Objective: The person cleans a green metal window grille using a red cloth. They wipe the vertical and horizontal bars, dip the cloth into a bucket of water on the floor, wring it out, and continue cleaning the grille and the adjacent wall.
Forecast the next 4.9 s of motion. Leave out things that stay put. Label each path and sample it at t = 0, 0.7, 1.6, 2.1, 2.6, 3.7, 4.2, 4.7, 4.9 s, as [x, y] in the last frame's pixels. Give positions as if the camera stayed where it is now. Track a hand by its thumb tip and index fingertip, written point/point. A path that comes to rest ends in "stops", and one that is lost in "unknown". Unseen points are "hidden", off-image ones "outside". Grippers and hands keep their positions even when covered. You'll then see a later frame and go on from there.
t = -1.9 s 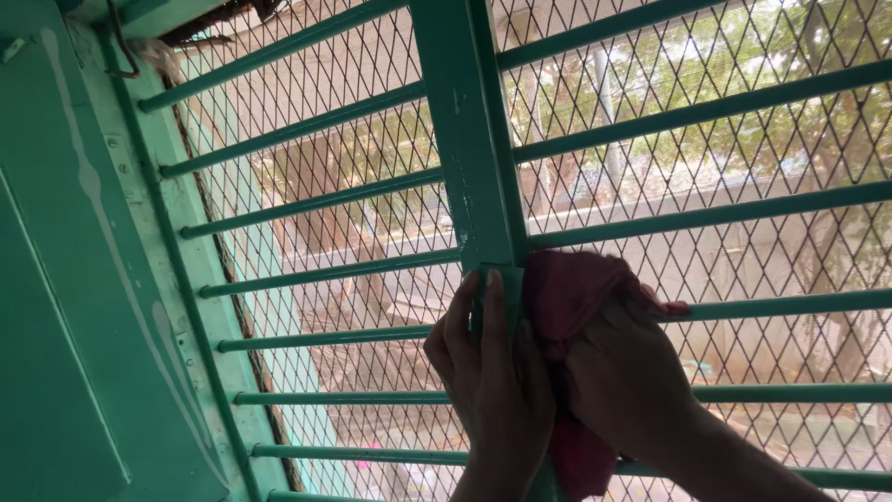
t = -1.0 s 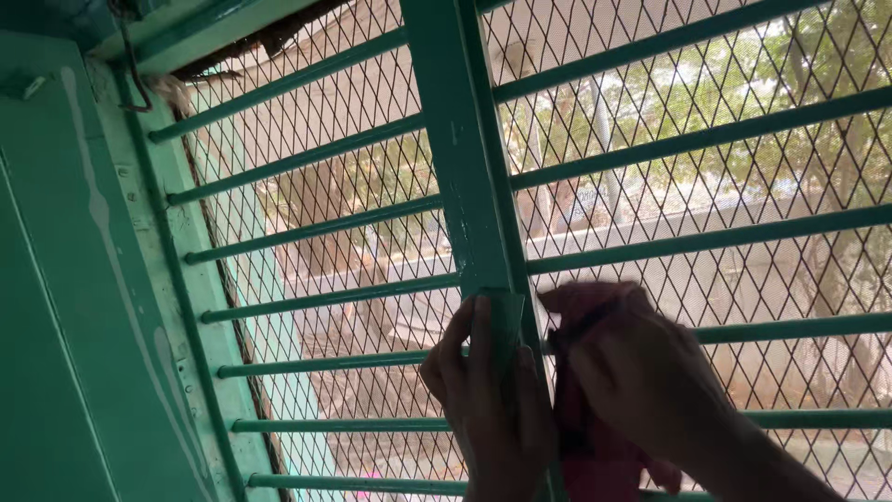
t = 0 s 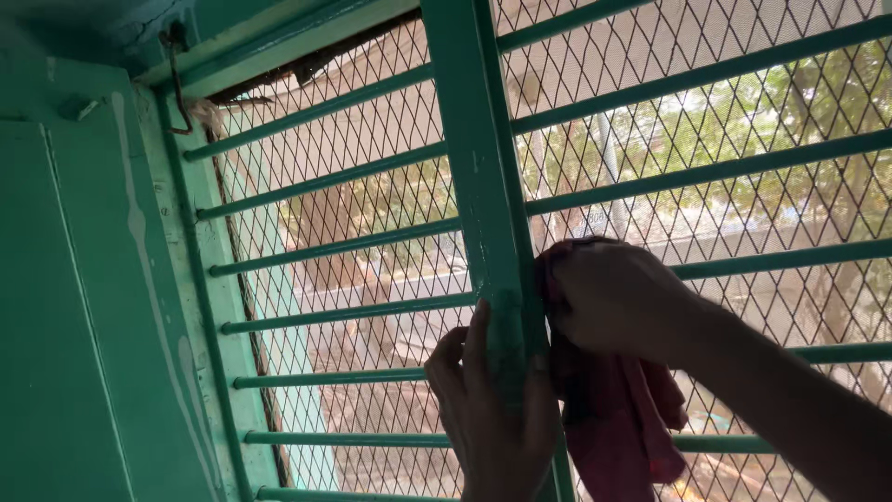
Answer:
red cloth: [610, 383] [588, 321] [615, 315] [575, 305] [593, 267] [571, 247] [584, 282] [605, 224] [623, 226]
left hand: [536, 367]/[479, 310] [520, 365]/[489, 317] [524, 352]/[485, 300] [527, 349]/[486, 295] [528, 343]/[481, 289] [524, 298]/[466, 235] [528, 304]/[478, 241] [533, 302]/[477, 232] [543, 298]/[495, 227]
right hand: [560, 310]/[570, 301] [540, 255]/[561, 242] [529, 246]/[535, 220] [515, 212]/[533, 231] [523, 191]/[550, 174] [491, 135]/[505, 139] [502, 164]/[518, 164] [528, 126]/[548, 110] [521, 120]/[540, 112]

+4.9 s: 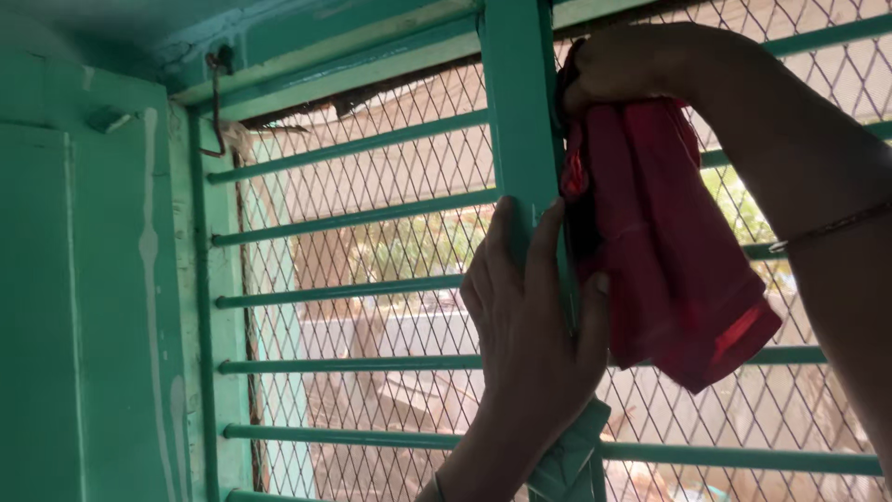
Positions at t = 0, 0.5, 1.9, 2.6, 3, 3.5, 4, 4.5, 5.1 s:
red cloth: [658, 230] [668, 202] [663, 184] [661, 189] [762, 170] outside [777, 230] [728, 173] outside
left hand: [596, 279]/[552, 202] [592, 284]/[553, 206] [607, 299]/[598, 240] [611, 286]/[602, 233] [612, 293]/[624, 249] [599, 295]/[610, 256] [605, 277]/[619, 238] [609, 306]/[622, 271] [774, 320]/[711, 233]
right hand: [565, 118]/[581, 114] [587, 76]/[594, 72] [625, 54]/[635, 50] [606, 79]/[636, 71] [748, 112]/[762, 77] outside [785, 99]/[809, 72] [666, 116]/[693, 96] outside

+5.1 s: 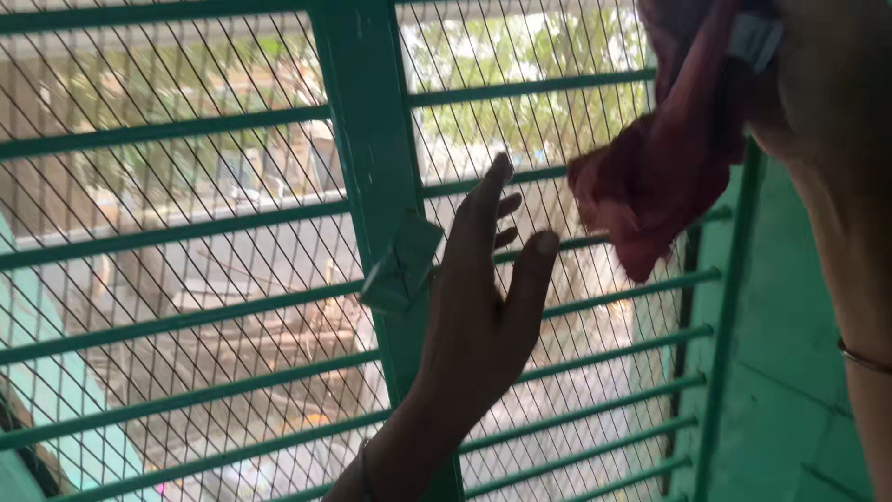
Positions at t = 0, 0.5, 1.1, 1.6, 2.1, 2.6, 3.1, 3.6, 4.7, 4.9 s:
red cloth: [669, 146] [646, 355] [653, 371] [602, 203] [526, 182] [665, 161] [523, 209] [677, 149] [678, 253] [709, 230]
left hand: [552, 241]/[502, 164] [597, 341]/[604, 331] [583, 291]/[592, 273] [605, 363]/[615, 306] [505, 330]/[513, 292] [519, 365]/[526, 339] [510, 337]/[478, 269] [502, 331]/[486, 274] [503, 350]/[503, 304] [504, 345]/[506, 300]
right hand: [690, 6]/[673, 22] [683, 224]/[665, 228] [750, 279]/[786, 277] [567, 229]/[561, 187] [484, 156]/[496, 122] [683, 171]/[707, 151] [464, 272]/[470, 252] [615, 217]/[620, 206] [642, 217]/[664, 180] [654, 220]/[678, 189]

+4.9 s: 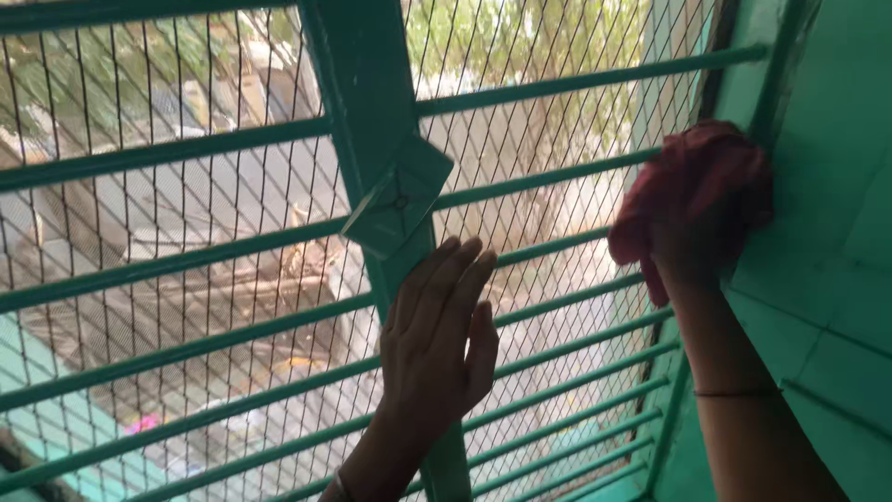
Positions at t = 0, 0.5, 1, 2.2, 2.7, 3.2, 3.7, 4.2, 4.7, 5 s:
red cloth: [690, 195] [525, 257] [661, 220] [636, 266] [505, 349] [644, 308] [487, 399] [588, 353] [517, 436] [472, 455]
left hand: [487, 300]/[494, 252] [485, 316]/[496, 276] [455, 331]/[472, 293] [449, 364]/[472, 321] [451, 377]/[463, 340] [453, 381]/[465, 348] [438, 405]/[440, 376] [431, 445]/[445, 420] [445, 468]/[458, 442] [441, 498]/[452, 473]
right hand: [637, 182]/[664, 151] [455, 251]/[469, 219] [695, 203]/[724, 183] [596, 249]/[616, 233] [444, 326]/[449, 307] [616, 270]/[631, 253] [439, 374]/[445, 346] [589, 340]/[600, 313] [463, 453]/[465, 416] [436, 489]/[429, 448]

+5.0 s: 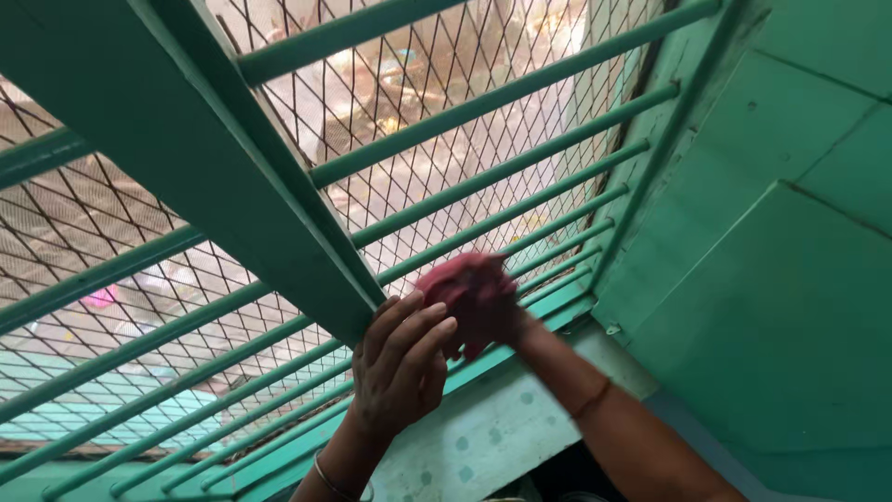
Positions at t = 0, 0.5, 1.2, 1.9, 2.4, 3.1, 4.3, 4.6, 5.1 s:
red cloth: [470, 296] [577, 224] [495, 291] [563, 248] [478, 315] [519, 325] [497, 348] [532, 317] [558, 307]
left hand: [432, 341]/[446, 320] [450, 349]/[472, 321] [467, 370]/[473, 341] [475, 380]/[494, 361] [470, 397]/[488, 368] [480, 414]/[500, 390] [476, 430]/[493, 403] [469, 440]/[492, 418] [477, 437]/[498, 418]
right hand: [430, 324]/[424, 286] [559, 223]/[573, 196] [475, 303]/[473, 272] [514, 256]/[526, 234] [469, 331]/[472, 311] [498, 342]/[497, 326] [477, 378]/[471, 353] [501, 332]/[510, 321] [522, 301]/[531, 312]

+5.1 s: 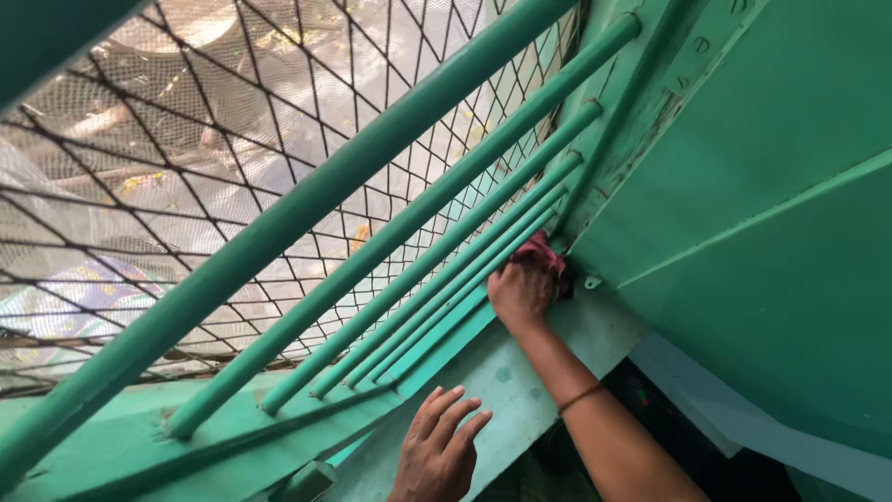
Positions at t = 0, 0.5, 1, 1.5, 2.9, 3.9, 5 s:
red cloth: [541, 262] [555, 274] [548, 284] [514, 308] [496, 346] [474, 358] [519, 271]
left hand: [466, 433]/[487, 412] [459, 428]/[482, 409] [463, 437]/[486, 417] [461, 429]/[482, 404] [453, 446]/[476, 418] [472, 446]/[492, 417] [471, 416]/[477, 384]
right hand: [501, 259]/[512, 269] [500, 264]/[510, 264] [508, 290]/[517, 290] [452, 317]/[457, 300] [454, 384]/[446, 362] [441, 386]/[442, 352] [501, 273]/[518, 270]

